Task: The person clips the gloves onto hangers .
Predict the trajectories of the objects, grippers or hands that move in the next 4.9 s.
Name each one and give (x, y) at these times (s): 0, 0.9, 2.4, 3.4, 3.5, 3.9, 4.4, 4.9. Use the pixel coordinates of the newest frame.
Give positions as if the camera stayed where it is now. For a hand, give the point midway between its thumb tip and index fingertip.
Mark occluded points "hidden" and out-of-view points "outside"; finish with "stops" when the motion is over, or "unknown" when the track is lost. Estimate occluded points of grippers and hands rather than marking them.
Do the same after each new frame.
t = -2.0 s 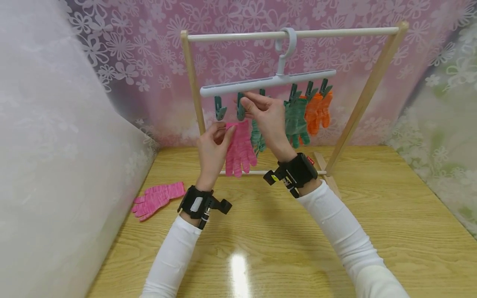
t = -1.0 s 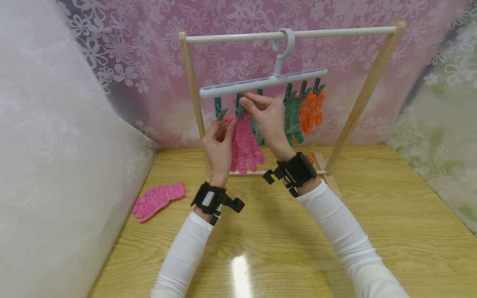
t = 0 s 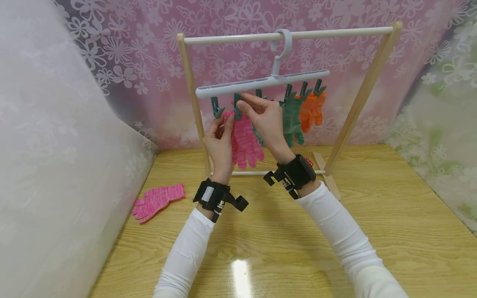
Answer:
pink knit glove: (245, 141) (250, 145) (230, 151) (235, 149) stops
pink knit glove: (157, 202) (157, 202) (157, 202) (157, 202) (157, 202) (157, 202) (158, 198) (166, 208)
left hand: (234, 115) (240, 126) (241, 161) (205, 163) (200, 163) (187, 182) (176, 193) (180, 199)
right hand: (243, 100) (250, 106) (227, 113) stops

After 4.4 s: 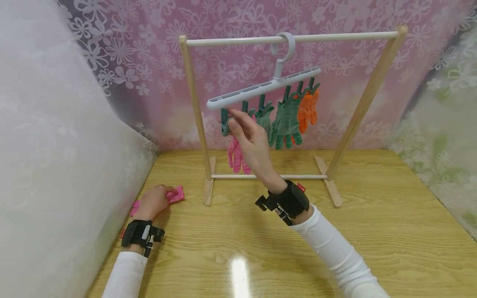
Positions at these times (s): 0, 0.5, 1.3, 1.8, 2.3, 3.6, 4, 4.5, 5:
pink knit glove: (158, 201) (166, 212) (190, 236) (214, 239) (231, 229) (236, 221) (232, 222) (227, 218) (230, 203)
left hand: (176, 194) (180, 201) (202, 220) (225, 222) (241, 212) (239, 202) (237, 200) (240, 197) (237, 183)

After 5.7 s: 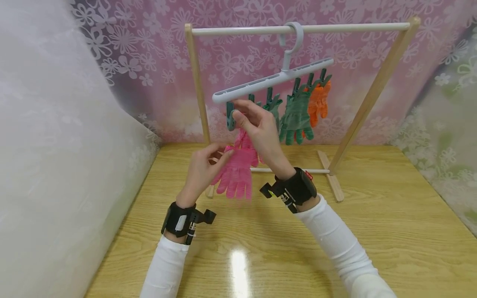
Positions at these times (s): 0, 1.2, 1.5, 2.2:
pink knit glove: (236, 171) (238, 153) (238, 153) (234, 151)
left hand: (236, 151) (231, 130) (230, 129) (228, 141)
right hand: (237, 109) (238, 109) (239, 112) (238, 150)

